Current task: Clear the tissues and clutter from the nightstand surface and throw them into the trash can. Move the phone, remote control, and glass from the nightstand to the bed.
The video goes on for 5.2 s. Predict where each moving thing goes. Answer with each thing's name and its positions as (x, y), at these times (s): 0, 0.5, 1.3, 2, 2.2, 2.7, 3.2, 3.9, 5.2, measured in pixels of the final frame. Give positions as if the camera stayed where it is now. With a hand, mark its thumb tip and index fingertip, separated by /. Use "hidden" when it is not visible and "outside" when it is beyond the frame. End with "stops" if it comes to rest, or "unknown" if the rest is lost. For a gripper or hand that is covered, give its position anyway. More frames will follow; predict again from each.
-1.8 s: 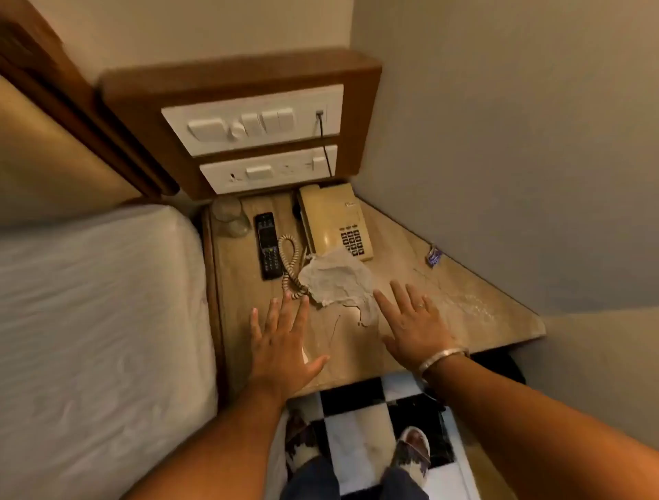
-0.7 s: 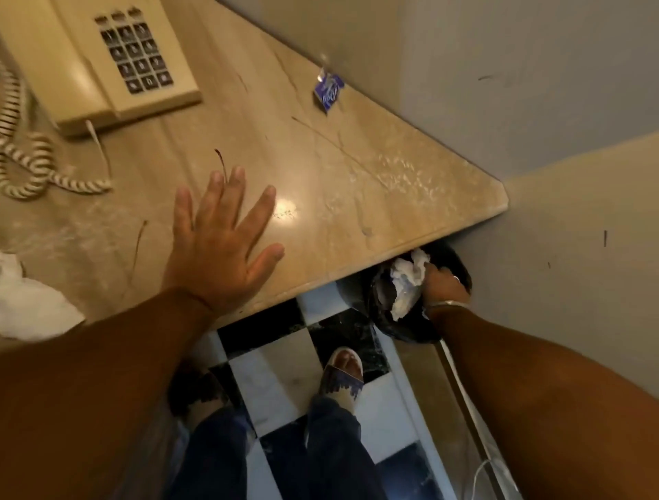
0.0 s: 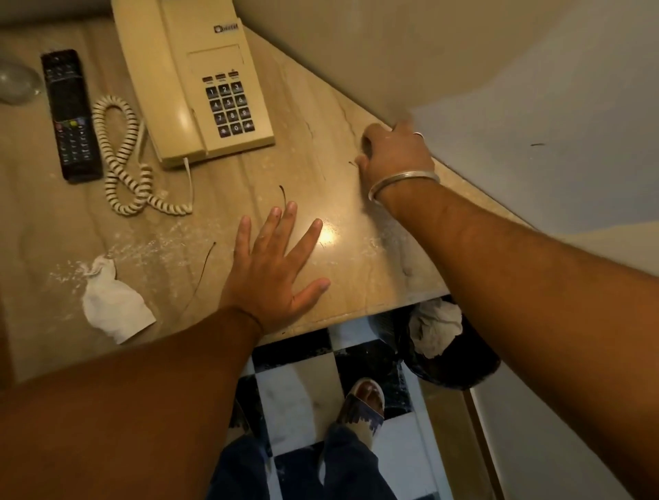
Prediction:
small white tissue: (115, 304) (115, 304) (120, 303) (408, 323) (429, 310) hidden hidden hidden hidden
small blue wrapper: (410, 201) (463, 329) (330, 367) hidden hidden hidden hidden hidden hidden
beige corded telephone: (194, 80) (194, 80) (194, 80) (194, 80) (194, 80) (194, 80) (209, 103) outside outside
black remote control: (71, 115) (71, 115) (71, 115) (71, 115) (71, 115) (71, 115) (71, 115) (71, 115) (124, 169)
clear drinking glass: (16, 82) (16, 82) (16, 82) (16, 82) (16, 82) (16, 82) (16, 82) (16, 82) outside
left hand: (323, 277)/(312, 219) (322, 278)/(308, 217) (93, 331)/(55, 273) (271, 295)/(263, 241) (279, 287)/(274, 239) (262, 265)/(252, 213) (154, 95)/(152, 111) outside outside
right hand: (364, 154)/(371, 139) (451, 331)/(456, 310) (103, 324)/(113, 274) (411, 328)/(419, 323) (430, 316)/(441, 313) (327, 281)/(328, 270) (204, 70)/(239, 94) outside (124, 190)/(134, 176)

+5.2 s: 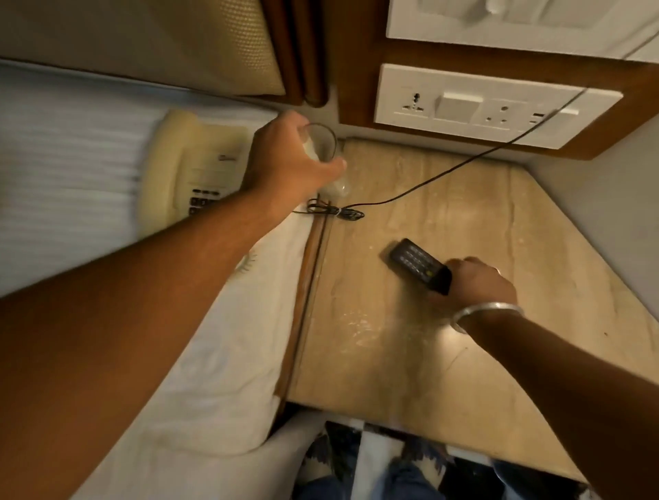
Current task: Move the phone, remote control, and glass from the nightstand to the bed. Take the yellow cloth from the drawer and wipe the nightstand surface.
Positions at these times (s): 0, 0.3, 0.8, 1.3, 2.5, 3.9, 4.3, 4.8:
black remote control: (427, 268) (281, 317) (196, 319) (206, 321) stops
clear drinking glass: (324, 162) (108, 241) (60, 284) (36, 297) hidden hidden hidden hidden
wooden drawer: hidden hidden hidden hidden (389, 493) (391, 498) (401, 472) hidden
yellow cloth: hidden hidden hidden hidden (498, 353) (498, 353) (498, 353) (493, 339)
left hand: (348, 156)/(307, 119) (119, 259)/(74, 211) (78, 292)/(40, 250) (332, 389)/(334, 339) (425, 372)/(425, 330) (421, 370)/(423, 330) (420, 366)/(424, 328) (417, 363)/(424, 329)
right hand: (436, 291)/(442, 281) (269, 346)/(280, 326) (191, 350)/(202, 307) (335, 478)/(338, 435) outside/(382, 477) outside (379, 485)/(381, 473) (470, 344)/(500, 309)

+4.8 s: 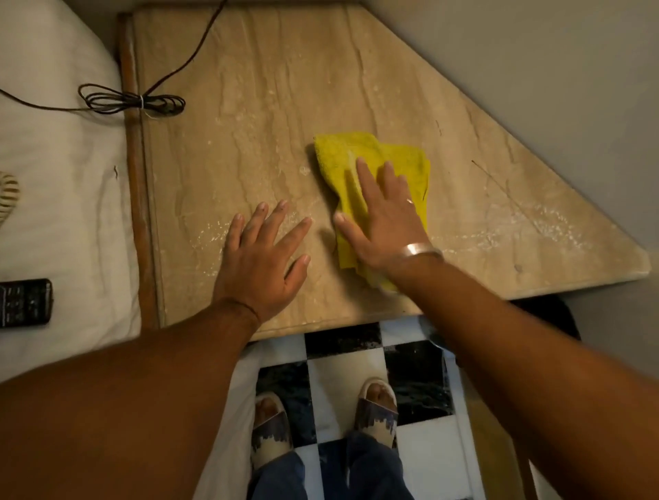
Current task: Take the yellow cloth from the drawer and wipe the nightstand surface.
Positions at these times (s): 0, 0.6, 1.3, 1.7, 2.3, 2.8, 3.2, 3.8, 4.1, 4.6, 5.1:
yellow cloth: (373, 201) (493, 171) (494, 257) (437, 193) (495, 172) (504, 262) (497, 294) (599, 266) (506, 184) (455, 162) (422, 116)
left hand: (304, 256)/(303, 218) (368, 194)/(351, 142) (376, 197)/(347, 149) (380, 207)/(360, 154) (394, 223)/(386, 164) (393, 224)/(385, 165) (392, 222)/(387, 165) (389, 222)/(385, 168) (389, 216)/(381, 163) (302, 183)/(274, 141) (305, 181)/(272, 142)
right hand: (345, 209)/(367, 162) (457, 170)/(468, 142) (488, 260)/(465, 229) (430, 220)/(414, 191) (479, 188)/(469, 159) (491, 259)/(482, 236) (504, 304)/(486, 286) (585, 279)/(589, 249) (486, 185)/(473, 153) (442, 173)/(421, 147) (389, 130)/(378, 91)

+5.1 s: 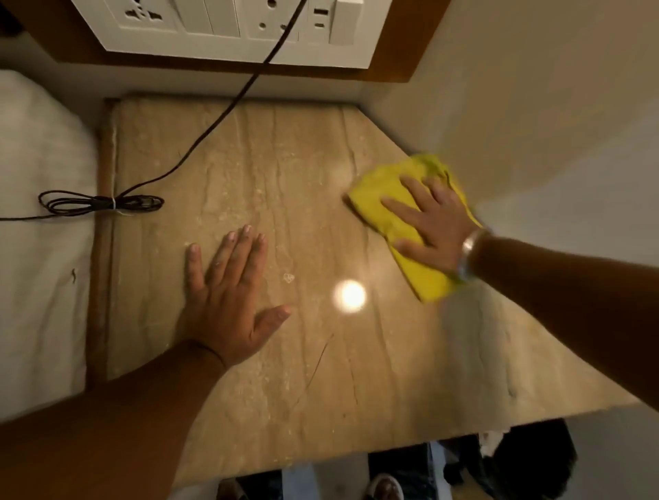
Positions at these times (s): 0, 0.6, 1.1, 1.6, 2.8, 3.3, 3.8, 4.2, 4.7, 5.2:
yellow cloth: (415, 220) (341, 166) (376, 198) (354, 404) (339, 283) (360, 173) (323, 162) (343, 202) (215, 183) (222, 213)
left hand: (288, 296)/(256, 243) (286, 298)/(251, 241) (287, 298)/(250, 236) (281, 292)/(251, 240) (266, 281)/(250, 238) (273, 286)/(246, 235) (191, 347)/(150, 300) (182, 347)/(144, 297) (187, 352)/(154, 302) (254, 208)/(224, 160)
right hand: (380, 237)/(371, 193) (311, 196)/(314, 156) (343, 208)/(345, 172) (353, 416)/(314, 413) (322, 317)/(303, 289) (324, 178)/(333, 142) (262, 153)/(274, 119) (299, 202)/(290, 174) (301, 180)/(312, 148) (304, 188)/(314, 154)

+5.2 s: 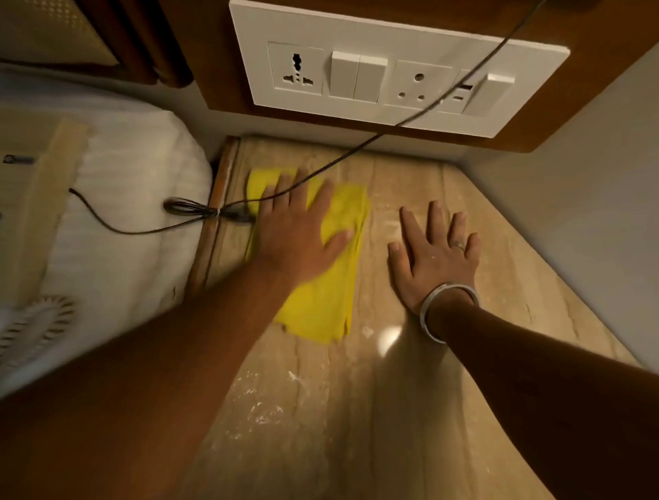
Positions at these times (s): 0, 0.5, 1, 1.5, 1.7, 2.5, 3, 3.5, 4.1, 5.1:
yellow cloth: (309, 253) (308, 243) (243, 352) (281, 455) (308, 372) (294, 393) (264, 315) (314, 382) (430, 324) (435, 236)
left hand: (343, 255)/(321, 204) (328, 227)/(296, 195) (297, 358)/(264, 307) (338, 459)/(314, 379) (335, 388)/(349, 324) (338, 400)/(321, 326) (301, 293)/(263, 242) (346, 414)/(354, 331) (454, 314)/(408, 262) (333, 251)/(305, 206)
right hand: (396, 242)/(410, 209) (399, 243)/(411, 209) (398, 244)/(409, 210) (401, 243)/(411, 210) (400, 245)/(410, 211) (400, 245)/(410, 211) (401, 244)/(411, 211) (400, 245)/(410, 211) (530, 274)/(520, 236) (375, 240)/(385, 205)

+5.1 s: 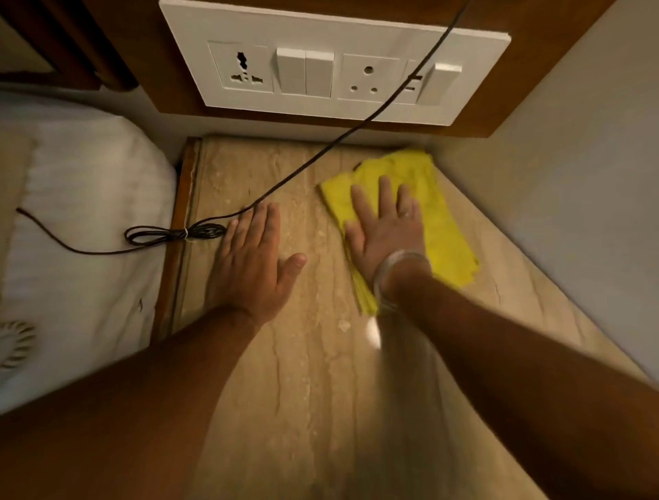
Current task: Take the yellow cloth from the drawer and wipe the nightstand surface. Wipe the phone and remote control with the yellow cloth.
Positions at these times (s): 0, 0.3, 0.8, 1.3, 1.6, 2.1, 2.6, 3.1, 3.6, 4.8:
beige corded telephone: (10, 196) (10, 196) (10, 196) (10, 196) (10, 196) outside (388, 243) (437, 234) stops
yellow cloth: (399, 227) (507, 319) (490, 309) (571, 382) (542, 403) (542, 403) (542, 403) (588, 380) (488, 229) (501, 312)
left hand: (302, 248)/(273, 205) (307, 250)/(279, 206) (301, 247)/(277, 207) (300, 247)/(274, 207) (276, 262)/(268, 225) outside (369, 211)/(341, 231) (435, 208)/(403, 158) (477, 221)/(398, 165) (483, 219)/(401, 163)
right hand: (345, 234)/(353, 197) (451, 313)/(441, 268) (456, 325)/(432, 291) (511, 353)/(533, 325) (393, 318)/(425, 283) outside (437, 218)/(420, 227) (506, 346)/(524, 316) (412, 204)/(416, 179) (436, 322)/(433, 293)

